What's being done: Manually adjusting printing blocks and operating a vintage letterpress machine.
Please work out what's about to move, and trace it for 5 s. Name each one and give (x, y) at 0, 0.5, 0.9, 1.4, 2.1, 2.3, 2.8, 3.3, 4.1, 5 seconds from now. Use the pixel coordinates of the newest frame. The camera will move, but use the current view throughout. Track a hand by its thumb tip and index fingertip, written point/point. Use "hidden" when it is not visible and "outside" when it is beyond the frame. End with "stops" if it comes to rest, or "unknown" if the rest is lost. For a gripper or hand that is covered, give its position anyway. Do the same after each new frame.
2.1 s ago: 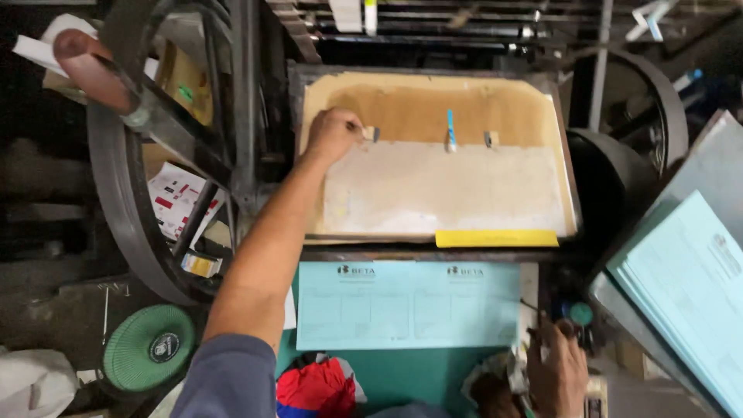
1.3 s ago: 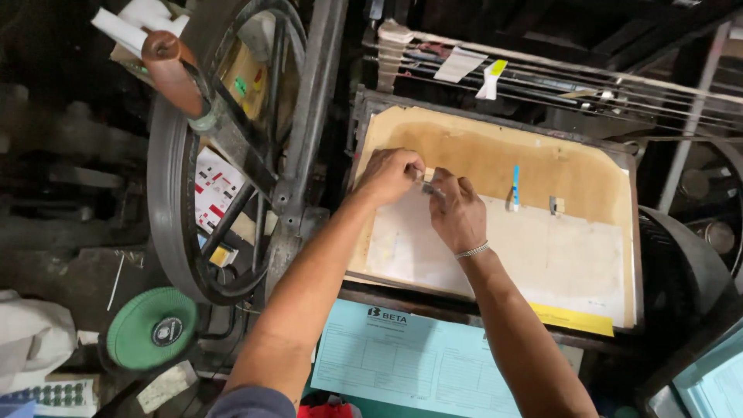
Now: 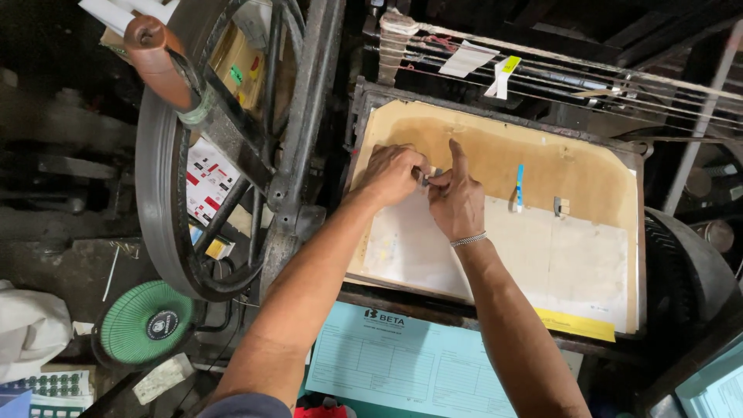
small flat metal strip tool: (426, 181) (424, 184) (428, 204) (426, 203) (424, 184) (423, 183) (423, 188) (420, 197) outside hidden
left hand: (414, 175)/(425, 175) (413, 170)/(424, 170) (422, 174)/(421, 172) (422, 174)/(420, 172) (419, 173)/(422, 173) (417, 174)/(423, 172) (417, 173)/(421, 171) (414, 167)/(419, 169) (316, 345)/(319, 341) outside
right hand: (436, 185)/(455, 139) (434, 188)/(460, 140) (437, 210)/(466, 165) (433, 210)/(458, 163) (434, 190)/(454, 144) (433, 185)/(454, 135) (433, 197)/(455, 150) (430, 205)/(441, 162) outside outside

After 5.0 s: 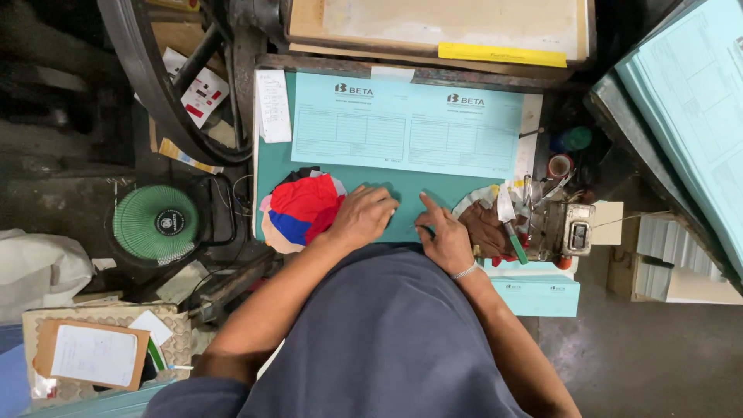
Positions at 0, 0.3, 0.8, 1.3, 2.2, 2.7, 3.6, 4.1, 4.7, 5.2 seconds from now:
tiny thin shim: hidden hidden (415, 210) (418, 186) (421, 163) (423, 163) (426, 172) stops
left hand: (391, 213)/(395, 208) (390, 216)/(392, 211) (412, 213)/(411, 206) (414, 193)/(415, 192) (418, 159)/(419, 164) (419, 161)/(421, 165) (421, 171)/(421, 172) (420, 169)/(419, 164) (418, 176)/(414, 172) (414, 173)/(410, 174)
right hand: (421, 228)/(422, 193) (422, 227)/(417, 192) (427, 220)/(439, 183) (447, 203)/(444, 168) (466, 191)/(433, 163) (467, 189)/(433, 163) (445, 186)/(435, 172) (440, 194)/(437, 177) (439, 197)/(430, 177) (445, 196)/(434, 179)

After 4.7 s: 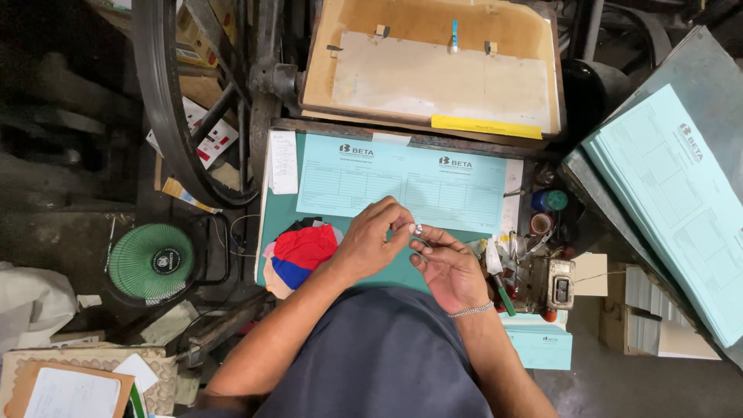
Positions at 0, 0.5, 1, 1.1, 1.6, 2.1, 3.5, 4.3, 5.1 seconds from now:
tiny thin shim: (414, 229) (414, 227) (425, 229) (429, 229) (499, 148) (498, 57) hidden hidden hidden
left hand: (411, 229)/(407, 226) (407, 226)/(403, 227) (414, 228)/(410, 228) (416, 228)/(413, 226) (441, 162)/(428, 152) (465, 45)/(467, 44) (477, 54)/(479, 54) (480, 63)/(480, 64) (483, 68)/(482, 66)
right hand: (430, 247)/(421, 229) (435, 247)/(425, 231) (434, 237)/(448, 207) (436, 237)/(450, 207) (507, 152)/(526, 139) (510, 61)/(518, 34) (497, 54)/(500, 34) (629, 118)/(656, 99) (492, 285)/(514, 267)

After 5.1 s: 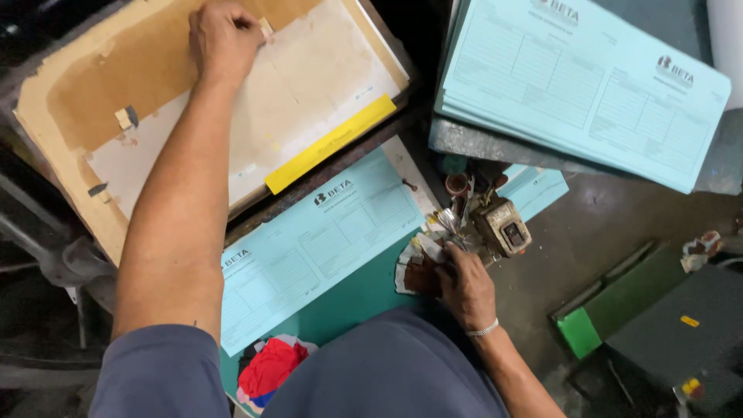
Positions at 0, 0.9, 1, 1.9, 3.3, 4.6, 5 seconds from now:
small flat metal strip tool: (457, 243) (321, 128) (291, 75) (243, 33) (243, 32) (259, 34) (252, 32)
left hand: (254, 25)/(251, 24) (249, 24)/(247, 24) (248, 26)/(247, 24) (234, 31)/(242, 28) (231, 27)/(236, 24) (239, 26)/(239, 33) (230, 29)/(239, 30)
right hand: (440, 270)/(448, 244) (327, 131)/(325, 91) (303, 80)/(289, 35) (260, 26)/outside (263, 30)/outside (274, 37)/outside (268, 34)/outside

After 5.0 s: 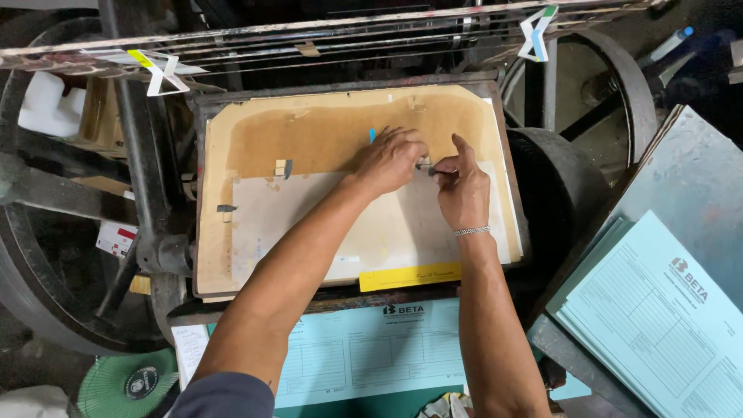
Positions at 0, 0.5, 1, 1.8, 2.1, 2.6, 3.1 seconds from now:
small flat metal strip tool: (433, 172) (424, 166) (422, 166) (466, 403) (478, 396) hidden hidden
red and blue cloth rag: hidden hidden hidden outside (245, 415) outside outside
left hand: (413, 156)/(419, 160) (411, 155)/(421, 158) (410, 158)/(422, 160) outside outside outside outside
right hand: (443, 177)/(454, 134) (440, 169)/(448, 127) (438, 171)/(445, 128) (469, 404)/(492, 375) (482, 417)/(492, 393) outside outside

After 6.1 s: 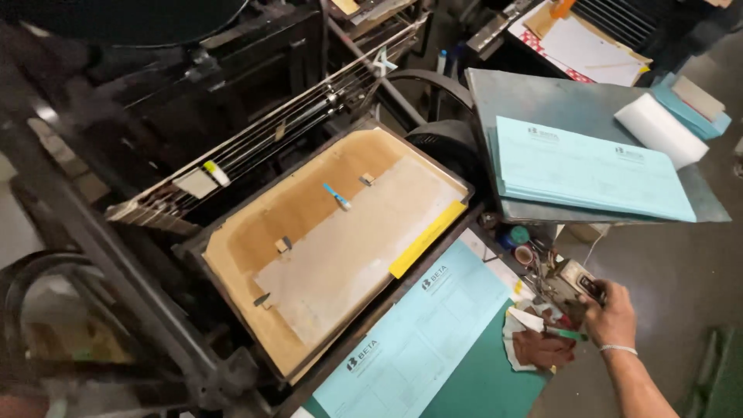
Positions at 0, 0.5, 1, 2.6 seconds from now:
large black spoked flywheel: (81, 348) (122, 346) (112, 375) hidden
right hand: (579, 296)/(593, 283) (576, 287)/(589, 286) (584, 290)/(591, 287) (588, 282)/(603, 279)

